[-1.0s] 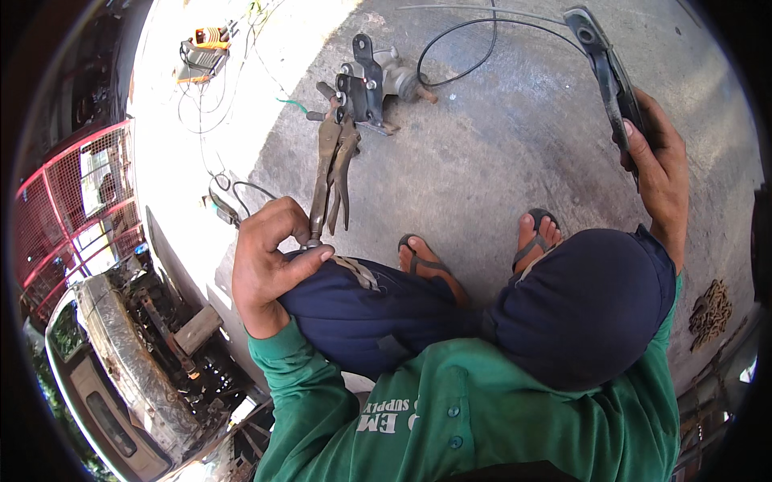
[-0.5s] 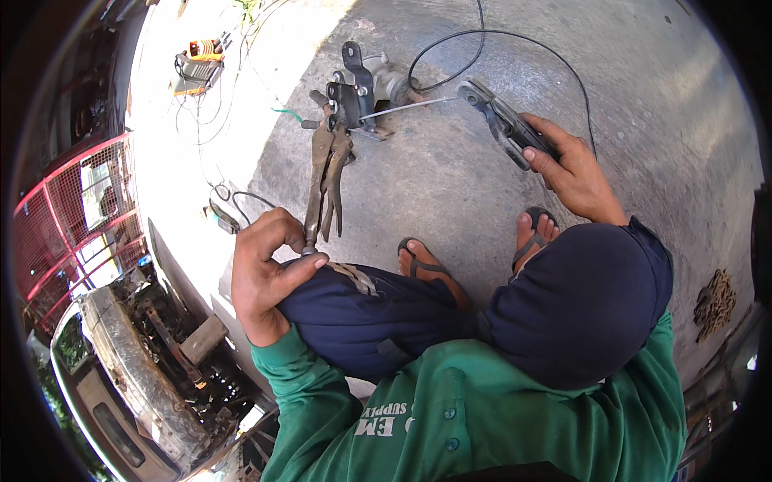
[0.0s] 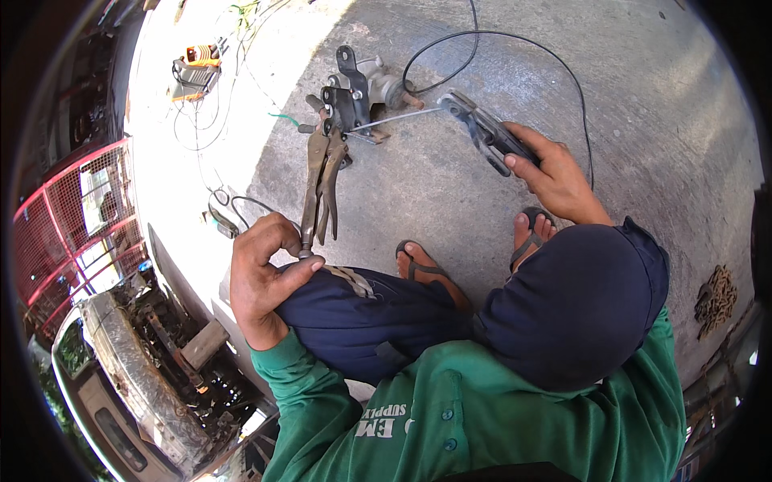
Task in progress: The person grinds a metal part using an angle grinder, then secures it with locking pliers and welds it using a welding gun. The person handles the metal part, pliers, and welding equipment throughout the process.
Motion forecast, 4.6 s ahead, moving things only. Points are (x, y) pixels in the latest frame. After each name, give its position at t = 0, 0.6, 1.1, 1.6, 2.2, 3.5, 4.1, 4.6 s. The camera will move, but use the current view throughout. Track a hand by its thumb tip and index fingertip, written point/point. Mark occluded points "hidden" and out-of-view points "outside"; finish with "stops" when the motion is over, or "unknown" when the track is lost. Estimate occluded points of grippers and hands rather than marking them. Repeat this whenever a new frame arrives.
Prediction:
black welding electrode holder with rod: (486, 129) (495, 180) (461, 205) (458, 196) (453, 192) (472, 144) (458, 217) (457, 209)
right hand: (506, 158)/(504, 132) (530, 197)/(518, 163) (500, 215)/(479, 185) (503, 208)/(474, 175) (494, 204)/(477, 176) (493, 188)/(480, 158) (497, 226)/(481, 200) (497, 222)/(483, 193)

